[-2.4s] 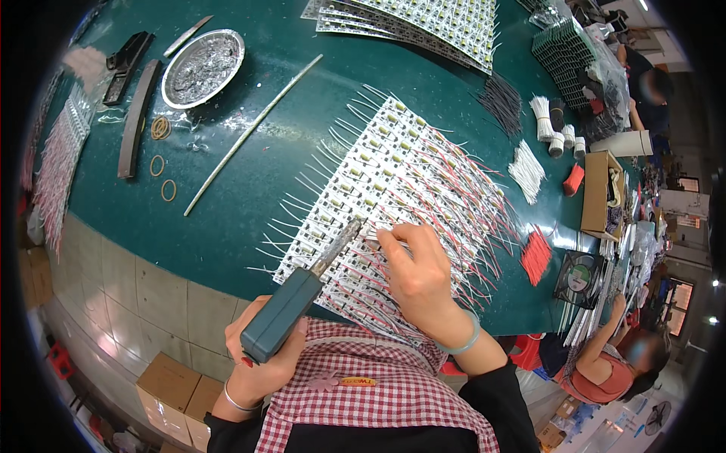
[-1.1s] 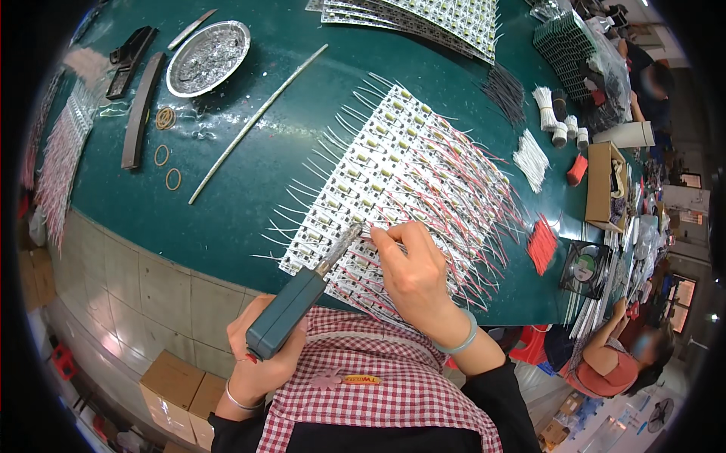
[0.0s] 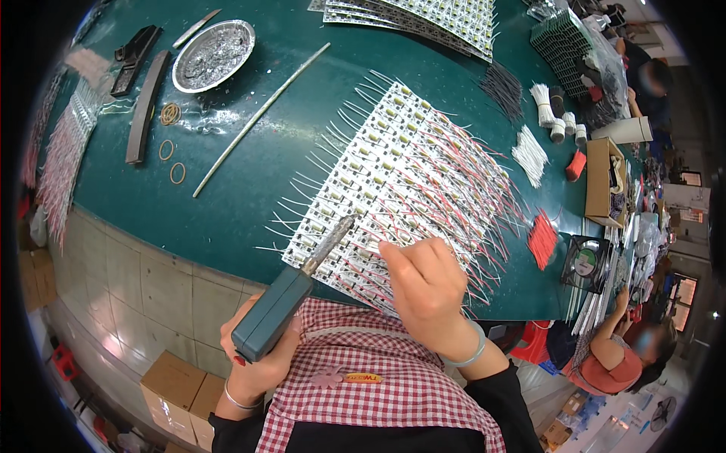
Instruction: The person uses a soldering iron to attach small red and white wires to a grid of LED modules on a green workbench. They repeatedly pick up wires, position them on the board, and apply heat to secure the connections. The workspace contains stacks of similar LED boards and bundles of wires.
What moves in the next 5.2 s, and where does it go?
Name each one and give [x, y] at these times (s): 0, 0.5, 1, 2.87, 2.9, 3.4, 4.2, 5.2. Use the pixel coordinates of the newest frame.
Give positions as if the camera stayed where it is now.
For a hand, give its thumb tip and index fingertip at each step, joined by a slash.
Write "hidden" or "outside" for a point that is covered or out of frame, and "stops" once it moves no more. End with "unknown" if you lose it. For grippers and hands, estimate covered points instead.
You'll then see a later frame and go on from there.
teal-handled soldering iron: [286, 297] [290, 303] [292, 303] [284, 315] [283, 315] [276, 318] [277, 326] [268, 332]
left hand: [293, 323]/[287, 304] [292, 329]/[287, 315] [295, 326]/[288, 315] [287, 336]/[280, 328] [287, 337]/[279, 328] [285, 341]/[277, 327] [283, 348]/[275, 338] [278, 352]/[269, 338]
right hand: [394, 267]/[386, 244] [381, 257]/[372, 236] [379, 257]/[372, 236] [368, 267]/[365, 251] [368, 267]/[365, 251] [370, 264]/[365, 251] [363, 276]/[354, 268] [361, 277]/[355, 266]

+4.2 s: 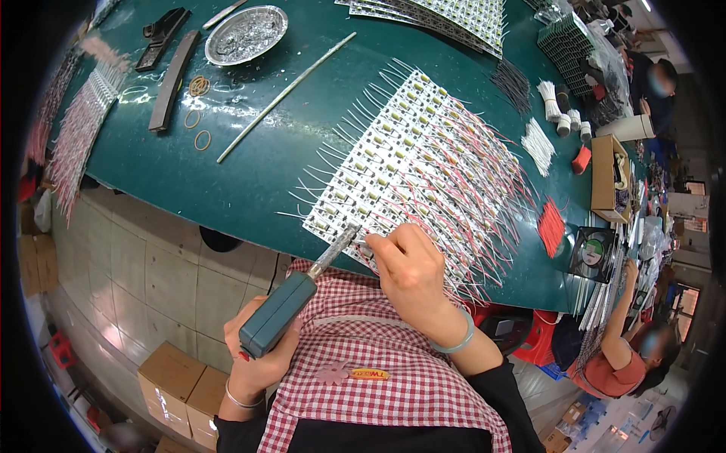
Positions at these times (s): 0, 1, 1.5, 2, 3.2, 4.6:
teal-handled soldering iron: [290, 299] [280, 305] [275, 308] [285, 309] [244, 272] [278, 187]
left hand: [295, 323]/[287, 311] [288, 327]/[281, 311] [284, 331]/[277, 316] [287, 331]/[279, 319] [262, 302]/[246, 279] [296, 220]/[277, 187]
right hand: [381, 251]/[373, 240] [379, 252]/[374, 239] [374, 264]/[369, 249] unknown

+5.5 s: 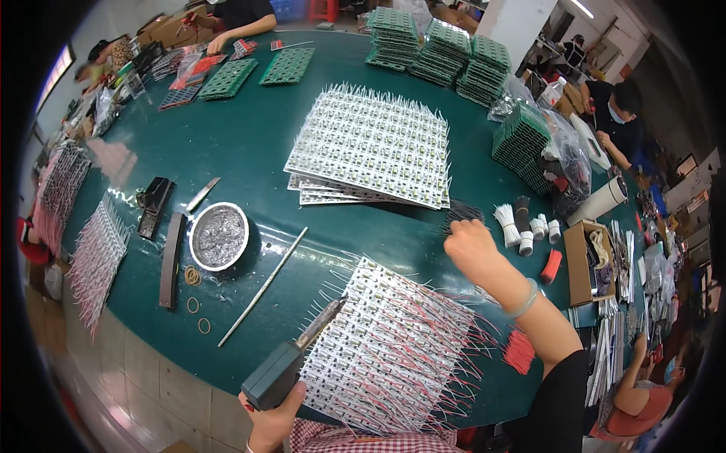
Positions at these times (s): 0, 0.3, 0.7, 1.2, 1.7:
teal-handled soldering iron: [285, 361] [290, 359] [289, 356] [297, 354] [295, 352]
left hand: [298, 386]/[286, 368] [308, 383]/[294, 371] [300, 379]/[289, 364] [310, 378]/[299, 362] [310, 378]/[297, 361]
right hand: [455, 251]/[457, 250] [470, 241]/[465, 233] [460, 234]/[464, 228] [467, 242]/[468, 241] [442, 260]/[443, 247]

